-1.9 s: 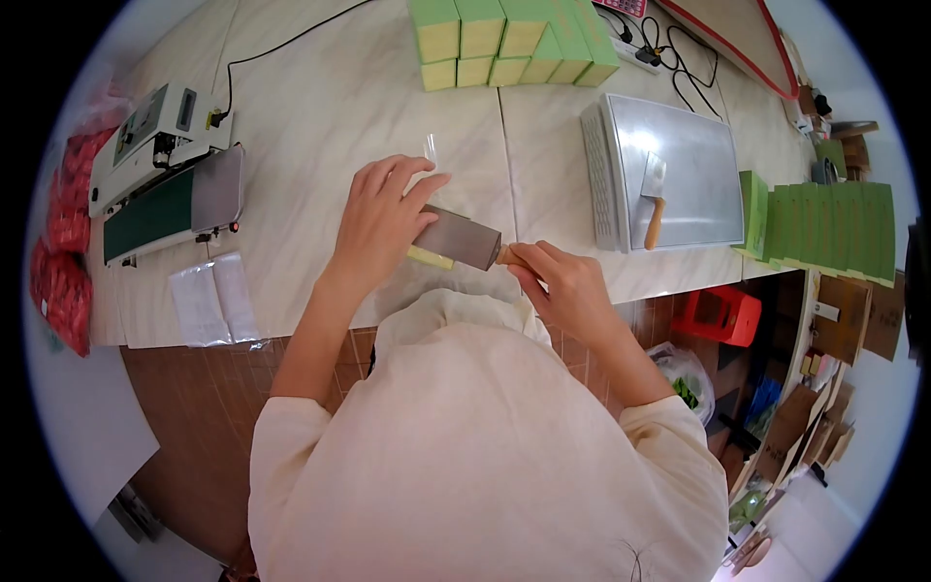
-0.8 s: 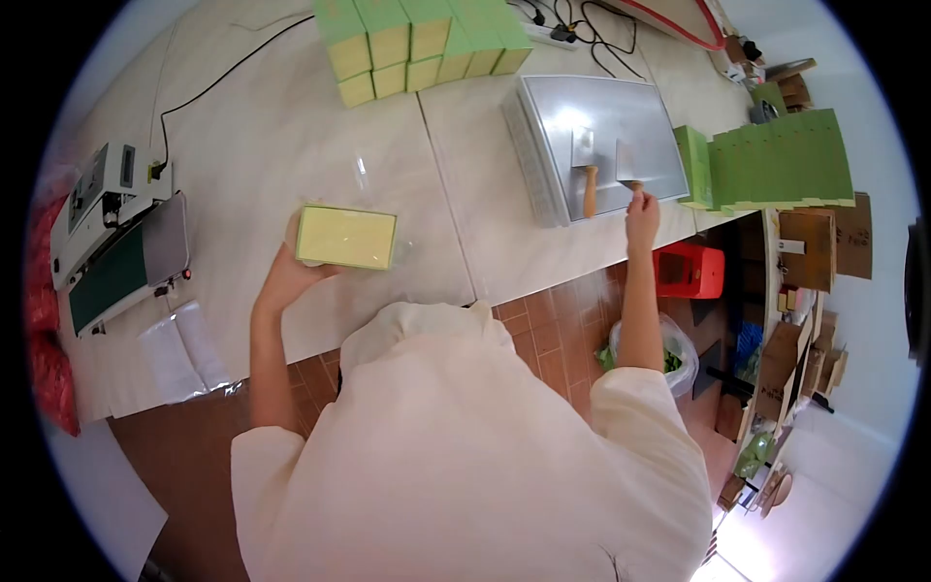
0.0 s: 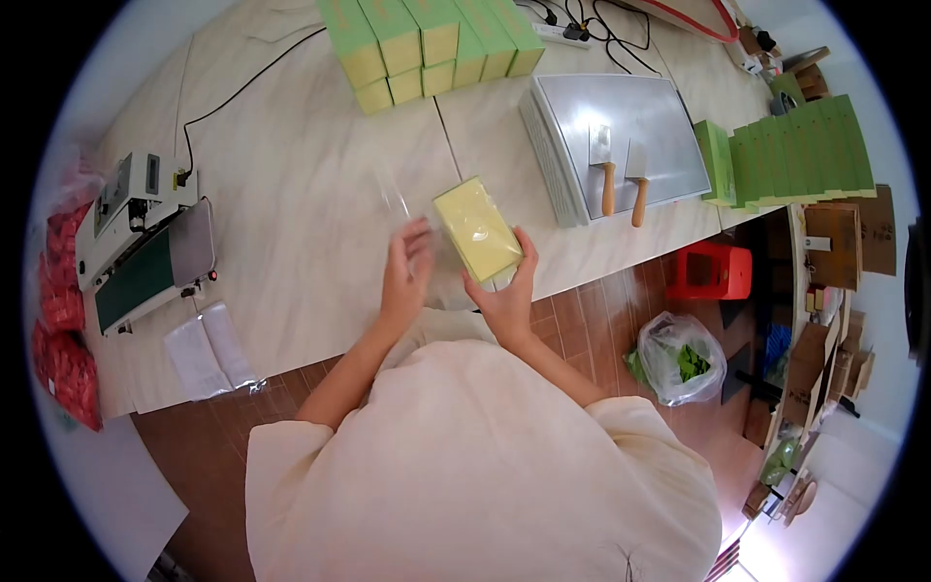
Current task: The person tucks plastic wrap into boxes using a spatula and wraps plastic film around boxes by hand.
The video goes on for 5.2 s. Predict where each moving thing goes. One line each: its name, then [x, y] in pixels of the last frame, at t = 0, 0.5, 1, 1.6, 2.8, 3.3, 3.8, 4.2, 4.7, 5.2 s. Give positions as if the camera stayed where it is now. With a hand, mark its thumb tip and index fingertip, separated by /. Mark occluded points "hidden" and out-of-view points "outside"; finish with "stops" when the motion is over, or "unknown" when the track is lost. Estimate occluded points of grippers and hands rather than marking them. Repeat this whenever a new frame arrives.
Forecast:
green and yellow box in clear film: [477, 228] [376, 245] [372, 244] [374, 240] [364, 237] [367, 241] [344, 248] [360, 240] [362, 236] [367, 246]
metal spatula with wooden handle: [601, 156] [601, 156] [600, 152] [507, 193] [421, 236] [455, 219] [383, 248] [383, 259] [383, 256] [449, 256]
left hand: [434, 256]/[428, 226] [319, 256]/[330, 229] [345, 246]/[340, 237] [395, 247]/[386, 249] [360, 246]/[361, 241] [355, 251]/[354, 245] [333, 283]/[328, 245] [365, 273]/[365, 265] [361, 249]/[360, 249] [360, 244]/[349, 247]
right hand: [458, 275]/[521, 225] [411, 281]/[432, 181] [591, 171]/[607, 164] [555, 218]/[557, 208] [468, 242]/[475, 234] [501, 238]/[504, 226] [433, 264]/[432, 248] [424, 268]/[424, 254] [420, 264]/[420, 253] [497, 265]/[498, 253]

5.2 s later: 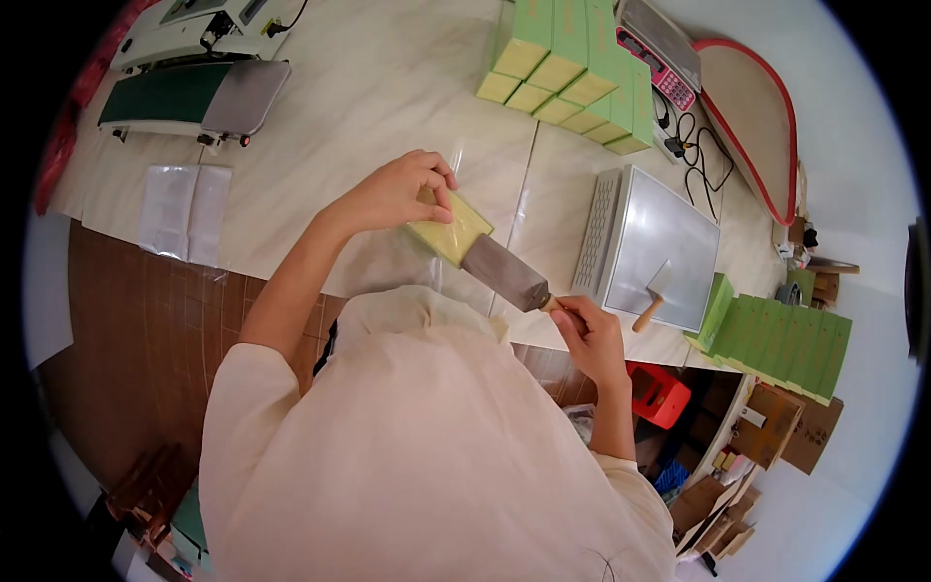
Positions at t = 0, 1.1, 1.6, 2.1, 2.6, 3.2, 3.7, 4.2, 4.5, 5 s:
green and yellow box in clear film: [451, 226] [431, 207] [432, 208] [431, 213] [436, 212] [436, 214] [441, 214] [445, 218] [437, 205] [426, 198]
metal spatula with wooden handle: [514, 279] [483, 252] [498, 265] [453, 219] [456, 223] [459, 220] [635, 219] [646, 250] stops
left hand: [447, 219]/[433, 215] [374, 166]/[420, 158] [370, 160]/[418, 159] [364, 161]/[416, 155] [371, 161]/[408, 157] [375, 159]/[402, 158] [395, 163]/[407, 159] [462, 243]/[416, 163] [457, 278]/[394, 199] [348, 210]/[396, 215]
right hand: [549, 312]/[554, 302] [517, 290]/[520, 270] [526, 306]/[529, 284] [478, 257]/[480, 232] [481, 263]/[486, 237] [487, 259]/[494, 237] [643, 254]/[634, 256] [635, 256]/[651, 255] [444, 209]/[474, 165] [448, 255]/[478, 178]

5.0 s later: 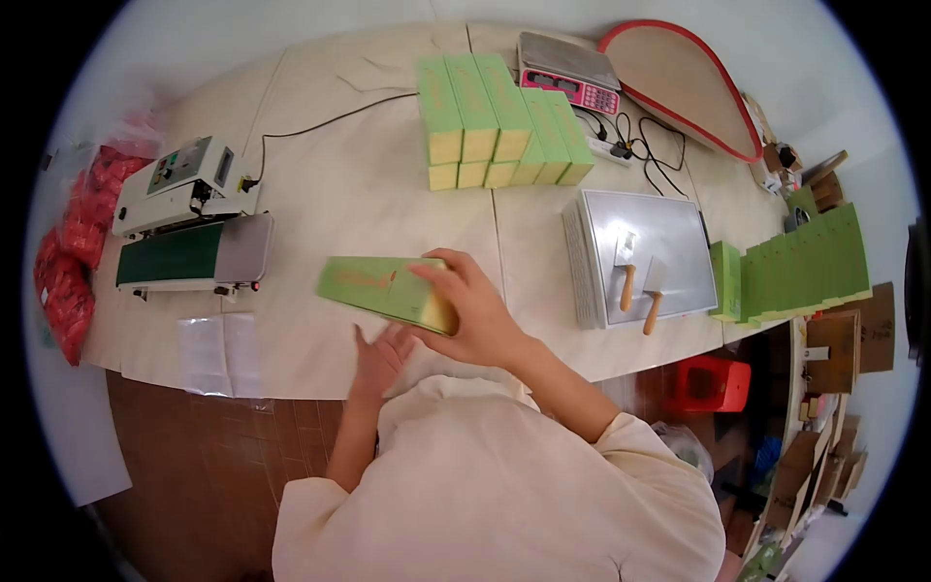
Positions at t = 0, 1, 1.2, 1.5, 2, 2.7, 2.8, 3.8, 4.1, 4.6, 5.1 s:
green and yellow box in clear film: [387, 291] [433, 296] [433, 296] [439, 296] [475, 299] [480, 297] [478, 298] [441, 285] [440, 282] [448, 293] [440, 293]
metal spatula with wooden handle: [655, 285] [655, 285] [655, 285] [655, 285] [655, 283] [607, 277] [574, 270] [493, 304] [482, 304] [506, 318] [485, 295]
left hand: [354, 321]/[396, 314] [401, 284]/[384, 256] [379, 283]/[375, 272] [418, 281]/[411, 267] [471, 292]/[474, 281] [483, 284]/[468, 287] [480, 282]/[465, 287] [448, 328]/[447, 316] [434, 301]/[429, 297] [438, 290]/[430, 287] [434, 286]/[429, 279]
right hand: [421, 327]/[414, 264] [451, 300]/[473, 252] [472, 280]/[473, 270] [574, 261]/[573, 253] [653, 305]/[665, 307] [618, 288]/[619, 283] [596, 294]/[599, 286] [516, 321]/[522, 319] [511, 324]/[517, 321] [541, 340]/[546, 331] [520, 317]/[527, 310]

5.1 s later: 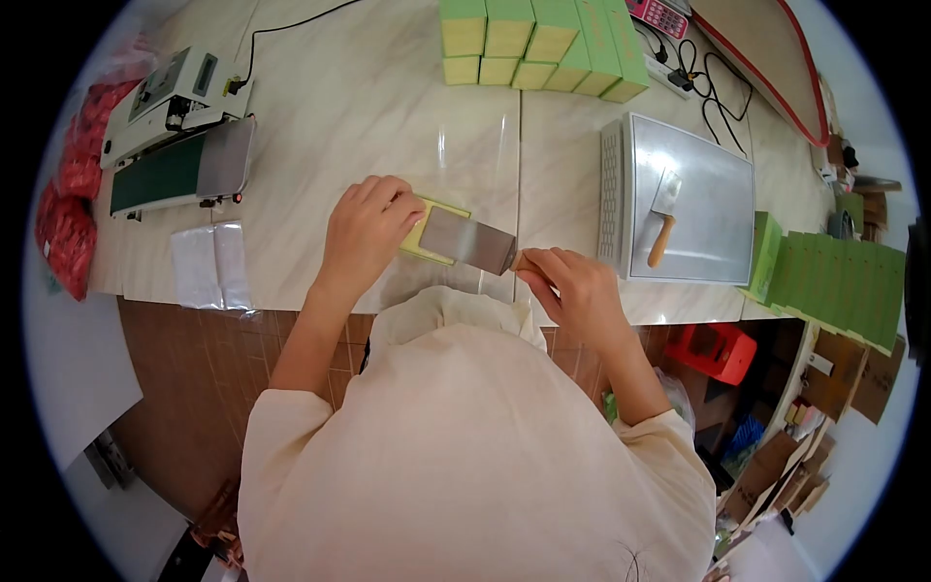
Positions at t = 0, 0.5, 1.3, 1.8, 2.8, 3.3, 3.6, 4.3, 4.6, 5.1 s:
green and yellow box in clear film: [425, 228] [430, 245] [413, 223] [517, 194] [415, 228] [417, 219] [420, 221] [415, 221] [411, 220] [418, 221]
metal spatula with wooden handle: [479, 244] [476, 236] [693, 238] [685, 240] stops
metal spatula with wooden handle: [666, 207] [666, 207] [666, 207] [666, 207] [666, 207] [651, 198] [537, 268] [475, 256] [467, 242] [515, 262]
left hand: [420, 217]/[413, 208] [430, 217]/[427, 215] [392, 246]/[380, 178] [514, 233]/[474, 187] [355, 207]/[359, 185] [457, 250]/[444, 247] [440, 238]/[430, 237] [406, 224]/[405, 219] [406, 226]/[409, 224] [397, 225]/[400, 222]
right hand: [524, 272]/[534, 264] [516, 257]/[526, 255] [696, 258]/[694, 263] [517, 245]/[562, 214] [573, 229]/[600, 202] [650, 230]/[652, 239] [578, 304]/[583, 289] [519, 289]/[526, 277] [510, 272]/[520, 263] [558, 291]/[561, 273]

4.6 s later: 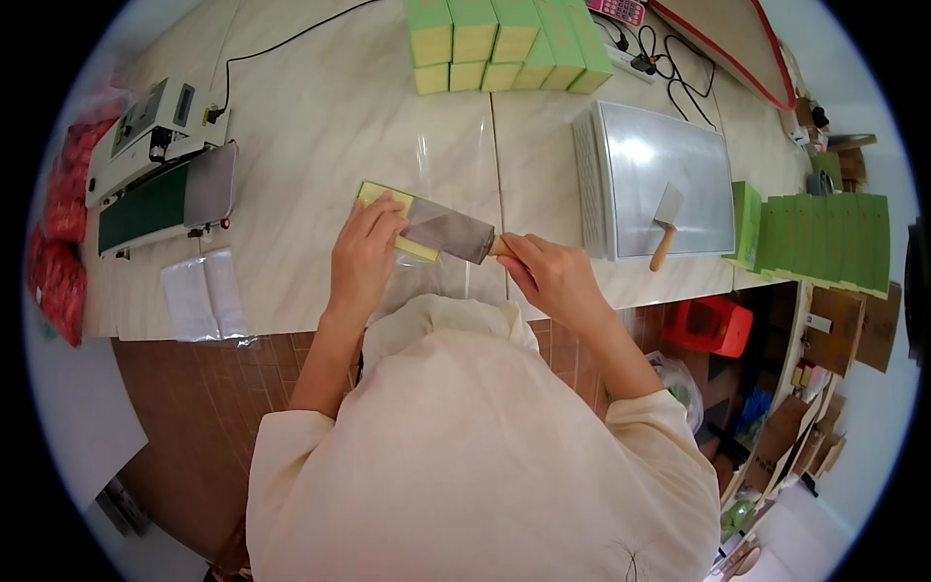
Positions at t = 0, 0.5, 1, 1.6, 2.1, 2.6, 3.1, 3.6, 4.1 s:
green and yellow box in clear film: [400, 221] [405, 222] [375, 228] [395, 220] [391, 225] [403, 233] [389, 226] [405, 223] [405, 225]
metal spatula with wooden handle: [457, 234] [500, 249] [422, 230] [408, 249] [437, 262] [398, 284] [417, 246] [472, 271] [403, 235]
left hand: [397, 227]/[399, 224] [388, 226]/[391, 223] [341, 252]/[351, 219] [395, 245]/[394, 240] [392, 229]/[388, 229] [393, 225]/[383, 223] [320, 211]/[364, 178] [328, 199]/[367, 185] [321, 202]/[365, 183]
right hand: [502, 258]/[510, 248] [550, 269]/[550, 253] [475, 259]/[477, 239] [456, 258]/[456, 244] [497, 276]/[494, 261] [462, 290]/[460, 276] [476, 269]/[475, 250] [528, 301]/[523, 280] [461, 261]/[456, 242]

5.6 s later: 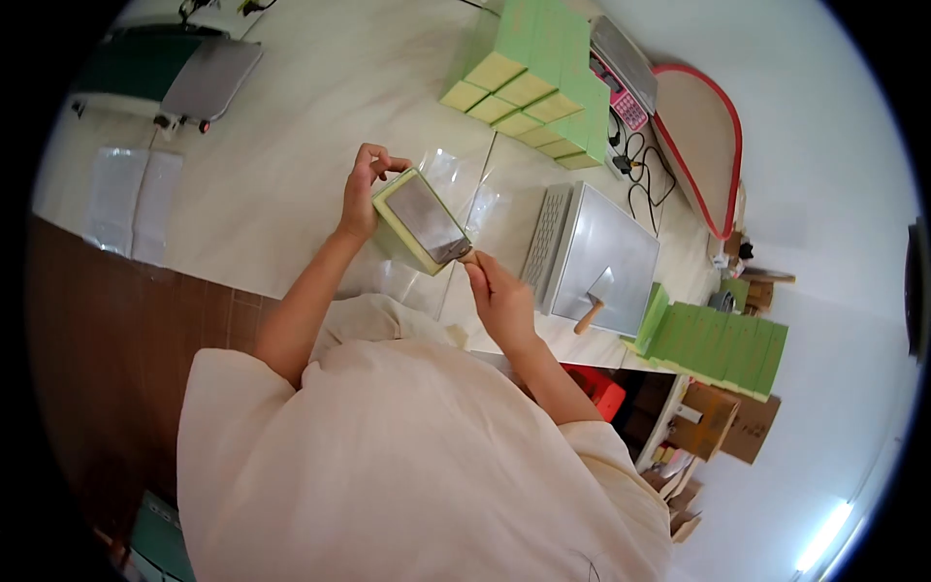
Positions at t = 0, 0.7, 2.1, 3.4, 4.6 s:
green and yellow box in clear film: [417, 221] [407, 193] [577, 100] stops
metal spatula with wooden handle: [433, 227] [587, 262] stops
green box with printed logo: [650, 319] [650, 319] [650, 319] [647, 314] [451, 267]
left hand: [361, 162]/[383, 165] [428, 139]/[446, 129] [398, 200]/[399, 199] [445, 258]/[452, 221] [442, 237]/[444, 229]
right hand: [473, 267]/[477, 254] [580, 274]/[596, 276] [613, 127]/[626, 125] [634, 316]/[657, 323] [467, 295]/[488, 271]

